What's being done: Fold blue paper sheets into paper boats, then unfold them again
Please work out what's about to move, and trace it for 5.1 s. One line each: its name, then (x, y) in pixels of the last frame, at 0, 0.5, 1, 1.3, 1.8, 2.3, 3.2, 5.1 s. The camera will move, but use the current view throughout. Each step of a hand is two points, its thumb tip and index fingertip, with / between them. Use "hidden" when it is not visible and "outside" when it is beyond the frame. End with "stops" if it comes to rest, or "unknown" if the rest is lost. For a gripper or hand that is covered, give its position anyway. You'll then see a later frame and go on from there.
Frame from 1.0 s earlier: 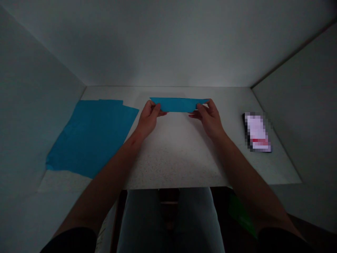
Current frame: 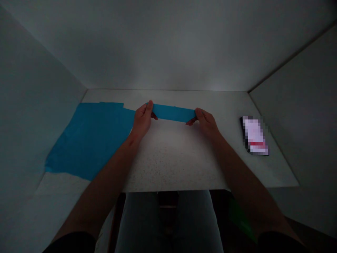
blue paper boat: (174, 113) (174, 114) (176, 112) (179, 118) (226, 106) (230, 109) stops
blue origami paper sheet: (95, 140) (95, 140) (95, 140) (95, 140) (95, 140) (95, 140) (95, 140) (158, 141)
left hand: (152, 99)/(153, 113) (157, 102)/(155, 108) (153, 103)/(154, 105) (156, 104)/(157, 107) (157, 106)/(158, 110) (151, 101)/(151, 103) (117, 189)/(119, 173) (134, 159)/(124, 145)
right hand: (196, 108)/(191, 119) (191, 114)/(190, 113) (190, 119)/(190, 113) (195, 122)/(195, 122) (228, 113)/(233, 116) (207, 158)/(206, 156) (206, 154)/(204, 154) unknown

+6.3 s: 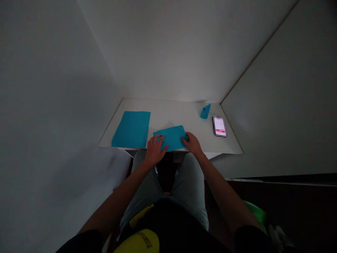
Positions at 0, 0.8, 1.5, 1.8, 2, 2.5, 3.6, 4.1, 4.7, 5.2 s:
left hand: (166, 145)/(164, 136) (163, 137)/(167, 132) (168, 141)/(166, 131) (169, 143)/(168, 133) (169, 143)/(168, 133) (168, 143)/(169, 135) (171, 141)/(169, 136) (167, 141)/(173, 139) (172, 156)/(171, 139) (166, 146)/(166, 145)
right hand: (182, 138)/(183, 135) (177, 153)/(177, 139) (178, 150)/(179, 139) (180, 153)/(178, 142) (181, 145)/(179, 142) (180, 137)/(183, 134) (176, 143)/(175, 139) (179, 139)/(177, 137) (176, 144)/(176, 136) (173, 146)/(176, 137)

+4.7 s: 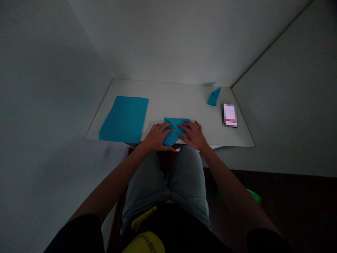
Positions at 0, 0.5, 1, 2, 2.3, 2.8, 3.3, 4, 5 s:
blue origami paper sheet: (175, 130) (175, 129) (174, 127) (173, 130) (175, 130) (175, 134) (175, 127) (179, 136) (178, 138)
left hand: (174, 149)/(174, 130) (167, 138)/(168, 137) (167, 137)/(167, 136) (161, 124)/(160, 126) (166, 133)/(169, 129) (163, 144)/(169, 135) (163, 124)/(161, 121) (161, 143)/(166, 133) (165, 133)/(165, 126)
right hand: (179, 135)/(178, 126) (176, 138)/(178, 127) (177, 136)/(180, 126) (185, 127)/(183, 125) (187, 127)/(184, 124) (185, 145)/(182, 134) (188, 126)/(190, 128) (191, 141)/(188, 131) (194, 143)/(191, 139)

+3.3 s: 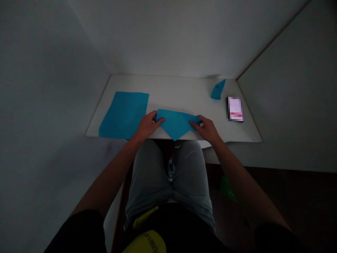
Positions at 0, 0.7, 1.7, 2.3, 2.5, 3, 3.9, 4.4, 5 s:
blue origami paper sheet: (176, 123) (181, 132) (180, 134) (182, 134) (179, 131) (182, 107) (180, 89) (179, 93) (178, 94)
left hand: (164, 120)/(162, 117) (162, 140)/(167, 129) (166, 130)/(166, 122) (166, 131)/(163, 127) (164, 125)/(163, 121) (169, 104)/(169, 103) (169, 93)/(165, 93) (169, 101)/(167, 99) (175, 106)/(175, 93)
right hand: (190, 122)/(192, 123) (194, 137)/(191, 127) (197, 139)/(194, 135) (194, 127)/(195, 117) (193, 126)/(194, 121) (195, 100)/(195, 100) (192, 93)/(195, 94) (189, 97)/(190, 94) (184, 90)/(186, 89)

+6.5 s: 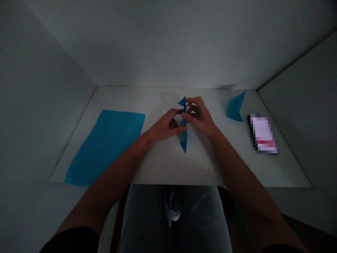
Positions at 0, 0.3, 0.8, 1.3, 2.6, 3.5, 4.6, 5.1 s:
blue origami paper sheet: (184, 124) (184, 123) (185, 121) (182, 116) (180, 113) (179, 123) (185, 112) (181, 110)
left hand: (187, 128)/(186, 112) (184, 126)/(185, 110) (184, 127)/(183, 108) (177, 119)/(180, 107) (171, 116)/(172, 109) (172, 119)/(175, 108) (174, 112)/(172, 102) (174, 114)/(172, 105)
right hand: (181, 116)/(184, 102) (184, 113)/(182, 102) (184, 117)/(179, 106) (183, 119)/(181, 103) (186, 118)/(181, 102) (188, 119)/(186, 116) (192, 106)/(191, 105) (187, 116)/(186, 106)

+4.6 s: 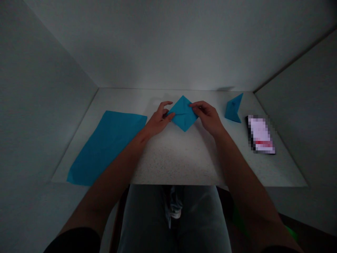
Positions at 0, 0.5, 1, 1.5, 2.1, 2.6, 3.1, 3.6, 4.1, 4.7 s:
blue origami paper sheet: (184, 113) (180, 111) (183, 119) (181, 121) (179, 119) (179, 114) (177, 114) (179, 107) (178, 108) (173, 110)
left hand: (174, 114)/(171, 104) (174, 115)/(171, 106) (181, 129)/(177, 125) (182, 130)/(179, 114) (175, 124)/(179, 110) (168, 112)/(170, 110) (176, 115)/(173, 106) (167, 102)/(164, 108) (174, 110)/(168, 110) (149, 93)/(156, 105)
right hand: (191, 108)/(190, 107) (186, 117)/(185, 108) (185, 115)/(183, 109) (179, 122)/(177, 106) (180, 123)/(176, 109) (184, 115)/(181, 107) (181, 115)/(182, 110) (191, 105)/(195, 110) (188, 110)/(195, 106) (192, 106)/(188, 118)

